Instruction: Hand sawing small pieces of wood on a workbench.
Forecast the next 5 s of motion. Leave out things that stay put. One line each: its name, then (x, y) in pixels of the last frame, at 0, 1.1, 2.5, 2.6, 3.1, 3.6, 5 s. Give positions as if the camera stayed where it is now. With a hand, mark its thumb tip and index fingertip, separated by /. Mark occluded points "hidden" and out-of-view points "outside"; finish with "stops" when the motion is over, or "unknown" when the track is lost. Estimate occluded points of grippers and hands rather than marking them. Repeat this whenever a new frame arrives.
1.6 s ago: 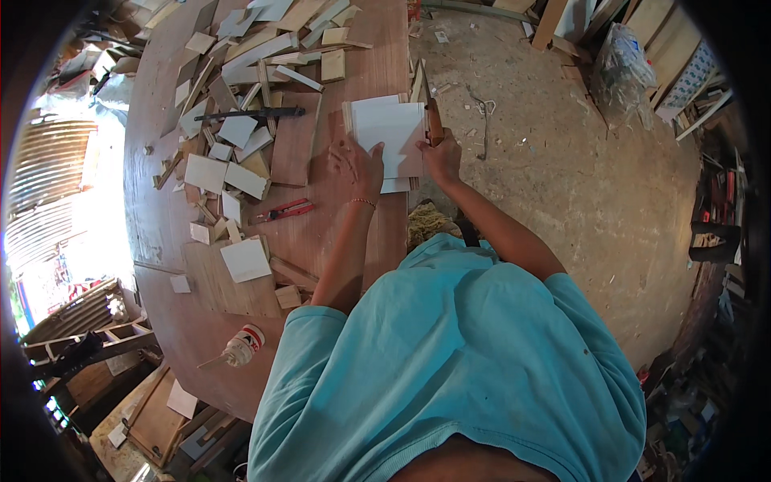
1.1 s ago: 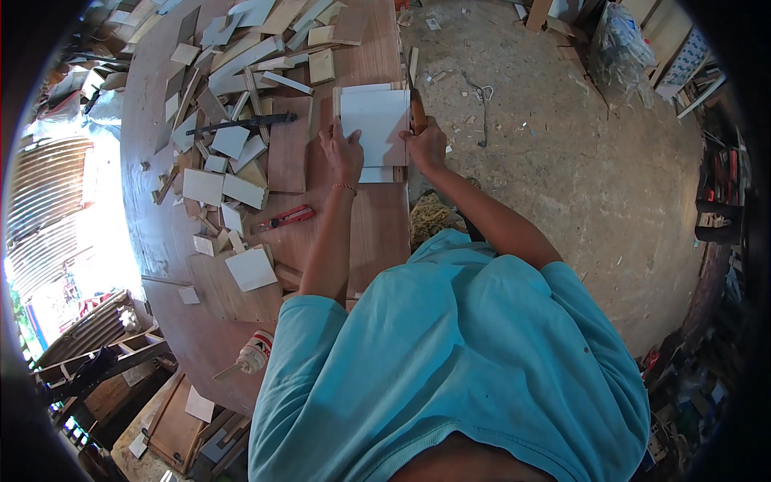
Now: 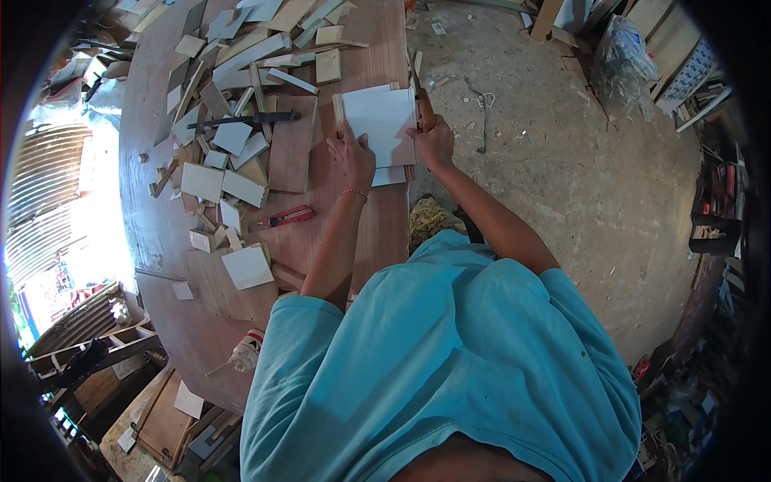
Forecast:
hand saw with wooden handle: (424, 104) (448, 125) (433, 133) (433, 135) (416, 114) (428, 121) (439, 95)
thin white square panel: (383, 128) (395, 128) (394, 125) (394, 125) (394, 127) stops
left hand: (364, 138)/(343, 121) (408, 120)/(399, 95) (405, 114)/(401, 91) (402, 113)/(396, 89) (402, 117)/(398, 91) (405, 117)/(407, 93) (408, 102)/(404, 89)
right hand: (407, 132)/(424, 126) (459, 164)/(460, 172) (438, 181)/(443, 179) (437, 181)/(444, 179) (408, 145)/(425, 150) (421, 154)/(437, 157) (444, 100)/(445, 113)

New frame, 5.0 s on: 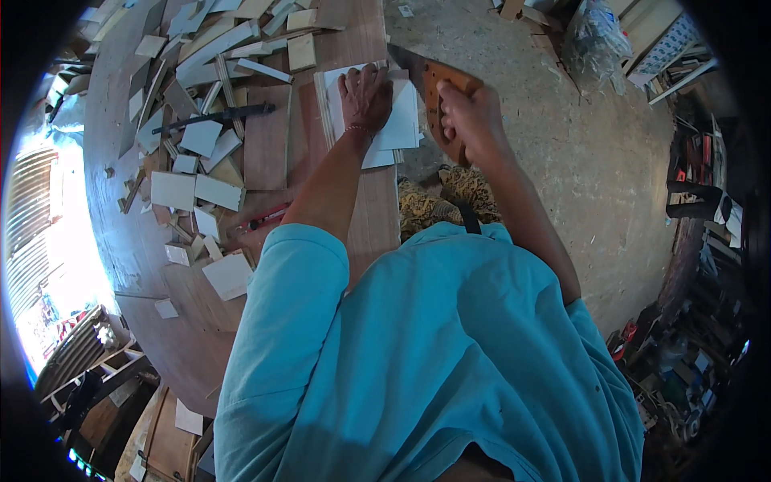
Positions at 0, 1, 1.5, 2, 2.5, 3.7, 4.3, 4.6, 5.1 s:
hand saw with wooden handle: (431, 77) (426, 79) (421, 85) (419, 85) (424, 92) (426, 97) (425, 84) (433, 104) (430, 90)
thin white square panel: (382, 112) (380, 108) (378, 103) stops
left hand: (390, 86)/(384, 72) (386, 86)/(383, 73) (385, 81)/(382, 66) (382, 81)/(381, 65) (376, 82)/(372, 71) (374, 81)/(372, 70) (377, 79)/(374, 68) stops
right hand: (437, 83)/(438, 96) (429, 103)/(432, 118) (413, 123)/(427, 137) (410, 121)/(423, 130) (413, 135)/(428, 143) (417, 137)/(430, 138) (416, 132)/(429, 137) (424, 142)/(432, 147) (416, 130)/(429, 134)

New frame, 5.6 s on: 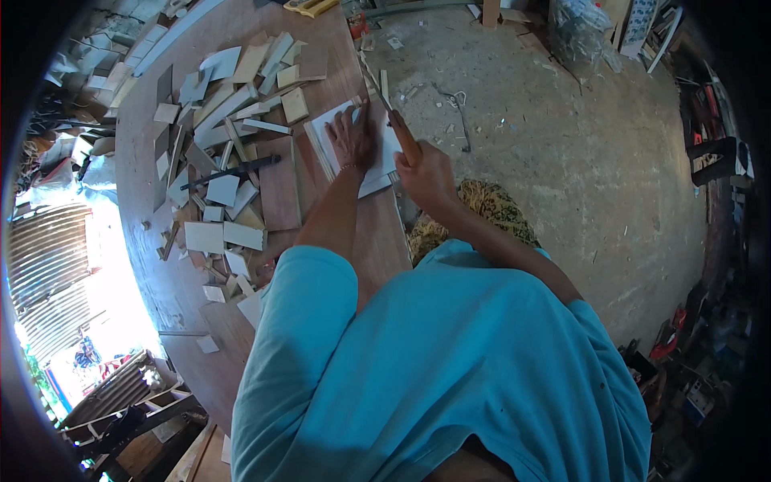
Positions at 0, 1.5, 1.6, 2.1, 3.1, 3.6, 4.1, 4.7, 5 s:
hand saw with wooden handle: (394, 118) (392, 118) (400, 129) (399, 125) (409, 137) (400, 119) (419, 127) (412, 117) (398, 120)
thin white square panel: (365, 140) (363, 142) (367, 142) (364, 140) (368, 139) (361, 141) (382, 145) (368, 136) (357, 138)
left hand: (371, 130)/(364, 109) (366, 112)/(364, 102) (365, 111)/(362, 104) (363, 111)/(358, 106) (363, 109)/(359, 104) (362, 113)/(359, 103) (381, 133)/(371, 114) (374, 126)/(367, 105) (378, 127)/(360, 103)
right hand: (395, 168)/(409, 166) (387, 151)/(403, 153) (396, 170)/(412, 171) (397, 165)/(413, 165) (411, 168)/(425, 162) (397, 154)/(410, 155) (416, 161)/(429, 164) (401, 157)/(414, 156) (395, 157)/(405, 149)

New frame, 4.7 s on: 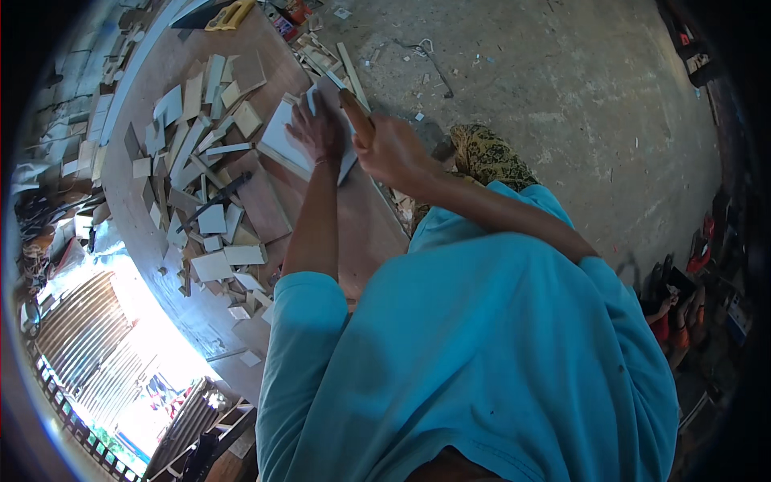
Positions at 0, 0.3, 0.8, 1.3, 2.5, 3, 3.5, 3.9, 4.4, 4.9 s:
hand saw with wooden handle: (347, 100) (336, 107) (350, 124) (336, 109) (345, 110) (334, 98) (343, 103) (349, 109) stops
thin white square panel: (328, 125) (318, 131) (323, 131) (317, 131) (337, 122) (339, 113) stops
left hand: (330, 114)/(316, 96) (335, 113)/(309, 96) (319, 107)/(303, 94) (317, 105)/(303, 97) (312, 98)/(307, 91) (314, 84)/(313, 86) stops
right hand: (349, 145)/(364, 138) (346, 146)/(356, 133) (363, 178)/(364, 150) (347, 151)/(353, 136) (360, 150)/(380, 143) (352, 129)/(375, 130) (363, 142)/(379, 137) (369, 151)/(387, 149) (368, 160)/(383, 154) (362, 158)/(380, 153)

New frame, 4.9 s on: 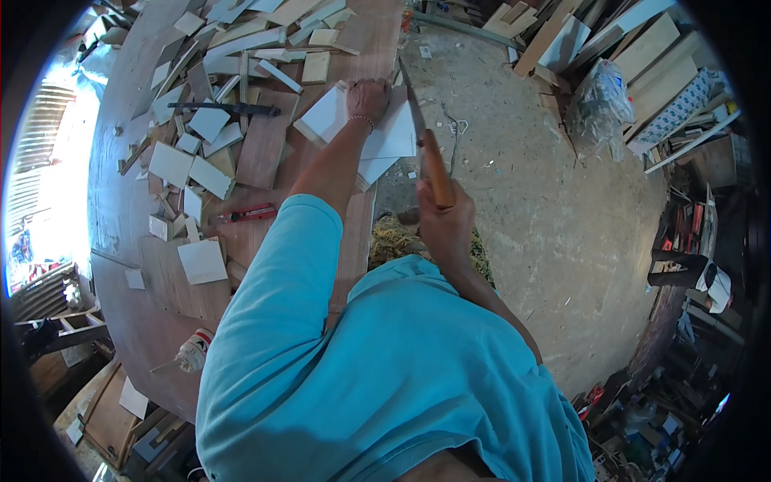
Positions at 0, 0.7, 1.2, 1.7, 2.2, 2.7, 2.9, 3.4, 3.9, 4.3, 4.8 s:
hand saw with wooden handle: (428, 137) (419, 114) (421, 120) (424, 120) (426, 121) (415, 123) (415, 125) (406, 138) (411, 139) (408, 134) (405, 136)
thin white square panel: (387, 123) (378, 130) (373, 131) (372, 130) (371, 133) (368, 132) (374, 132) (363, 143) (363, 140) (363, 137) (361, 144)
white board with wooden edge strips: (340, 129) (339, 130) (341, 129) (345, 130) (348, 134) (339, 132) (337, 132) (323, 142) (325, 140) (322, 136) (319, 126)
left hand: (389, 87)/(382, 91) (389, 92)/(381, 96) (383, 90)/(376, 95) (384, 89)/(376, 94) (383, 90)/(376, 95) (380, 93)/(376, 96) (377, 95)/(376, 97) (377, 107)/(369, 106) (380, 181)/(349, 146) (360, 178)/(349, 139) (330, 168)/(310, 134)
right hand: (412, 178)/(424, 185) (413, 152)/(422, 158) (408, 162)/(420, 169) (404, 161)/(416, 167) (409, 162)/(419, 166) (400, 162)/(410, 164) (401, 164)/(411, 166) (396, 179)/(400, 184) (399, 172)/(403, 176) (392, 163)/(398, 169) (390, 162)/(396, 167)

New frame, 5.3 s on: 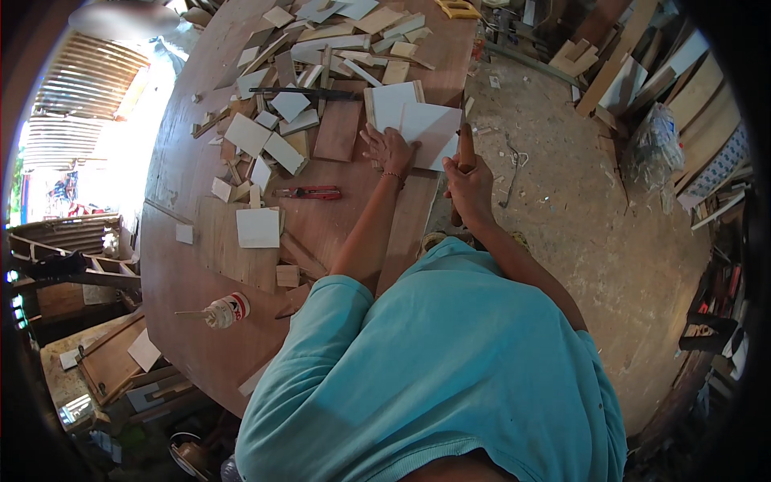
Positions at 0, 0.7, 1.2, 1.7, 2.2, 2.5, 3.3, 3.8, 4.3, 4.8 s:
hand saw with wooden handle: (465, 133) (463, 135) (404, 107) (307, 87) (369, 94) (397, 110) (456, 141) (459, 143) (488, 147) (530, 149)
thin white square panel: (429, 136) (424, 137) (373, 108) (290, 98) (338, 99) (369, 110) (418, 134) (425, 135) (452, 134) (492, 129)
white board with wooden edge strips: (394, 113) (393, 120) (339, 98) (263, 111) (273, 107) stops
reddish-brown plywood rectangle: (337, 130) (337, 130) (337, 130) (330, 132) (322, 134) (339, 134) (352, 127) (354, 125) (387, 134) (421, 141)
left hand: (419, 146)/(387, 133) (401, 147)/(403, 148) (349, 129)/(350, 122) (283, 124)/(292, 117) (364, 131)/(344, 134) (384, 143)/(363, 144) (417, 167)/(400, 150) (392, 132)/(360, 124) (406, 148)/(391, 130) (442, 163)/(434, 129)
right hand: (444, 159)/(451, 164) (445, 161)/(452, 163) (389, 153)/(400, 148) (312, 128)/(322, 125) (367, 141)/(377, 136) (391, 156)/(401, 143) (447, 193)/(457, 186) (450, 194)/(459, 186) (472, 196)/(481, 189) (507, 188)/(511, 186)

